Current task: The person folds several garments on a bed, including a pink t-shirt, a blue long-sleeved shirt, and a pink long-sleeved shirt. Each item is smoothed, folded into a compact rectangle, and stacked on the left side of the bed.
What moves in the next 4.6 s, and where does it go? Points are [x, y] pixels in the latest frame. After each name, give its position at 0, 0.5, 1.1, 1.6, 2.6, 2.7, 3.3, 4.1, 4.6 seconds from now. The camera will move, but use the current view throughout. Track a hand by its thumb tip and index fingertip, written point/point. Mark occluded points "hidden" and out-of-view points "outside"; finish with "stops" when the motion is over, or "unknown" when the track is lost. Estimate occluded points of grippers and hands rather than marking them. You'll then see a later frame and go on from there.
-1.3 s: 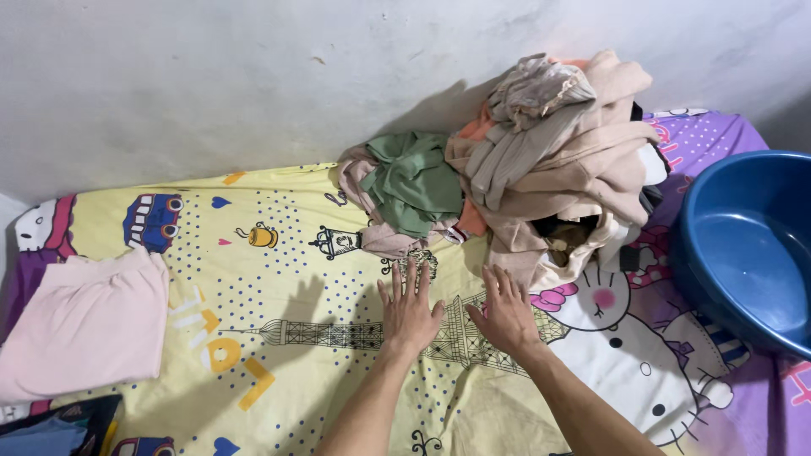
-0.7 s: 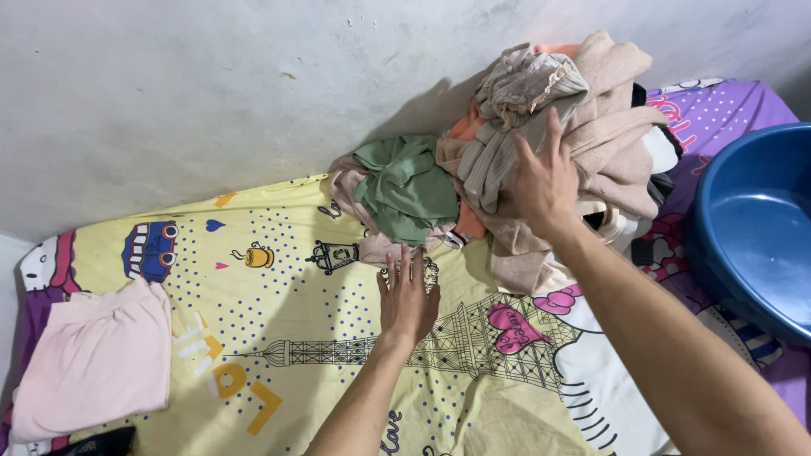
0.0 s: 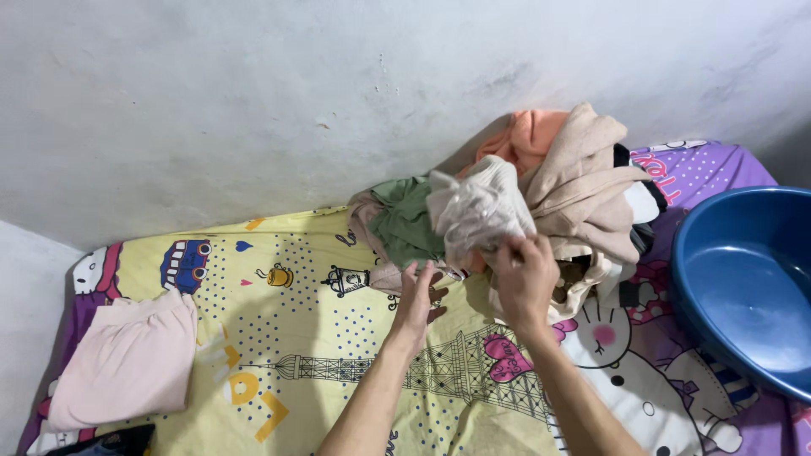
light grey ribbed long-sleeved top with lace neckline: [482, 213] outside outside outside outside outside outside outside outside
left hand: [431, 266]/[421, 261] outside/[377, 430] outside outside outside outside outside outside outside
right hand: [503, 246]/[508, 241] outside outside outside outside outside outside outside outside

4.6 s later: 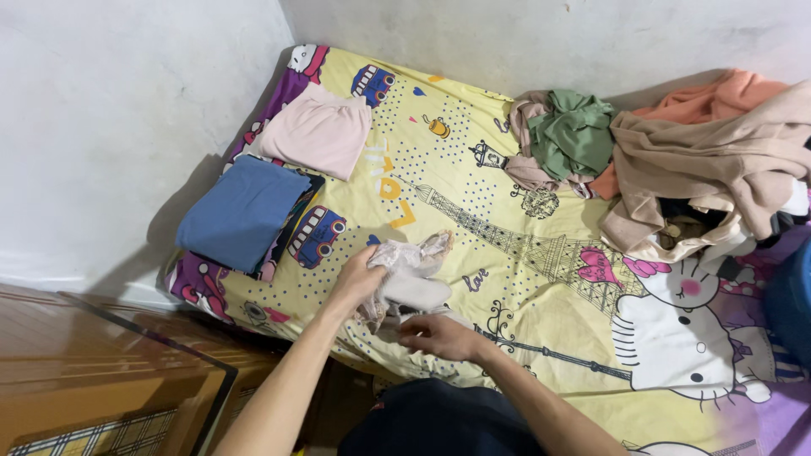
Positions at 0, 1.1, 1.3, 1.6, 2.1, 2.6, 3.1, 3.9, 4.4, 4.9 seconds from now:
light grey ribbed long-sleeved top with lace neckline: [405, 281] [338, 292] [364, 288] [387, 300] [405, 307] [450, 379] [476, 380] [459, 273] [455, 258] [453, 256]
left hand: [382, 270]/[378, 245] [277, 312]/[274, 270] [289, 297]/[287, 272] [302, 276]/[300, 267] [302, 259]/[296, 253] [342, 334]/[345, 319] [381, 297]/[389, 278] [408, 210]/[404, 196] [373, 243]/[367, 237] [370, 270]/[359, 265]
right hand: [404, 343]/[399, 334] [421, 251]/[417, 239] [452, 260]/[457, 239] [510, 284]/[524, 276] [537, 293]/[546, 302] [571, 390]/[573, 402] [611, 338]/[605, 349] [557, 243]/[560, 237] [425, 221]/[426, 211] [407, 197]/[408, 198]

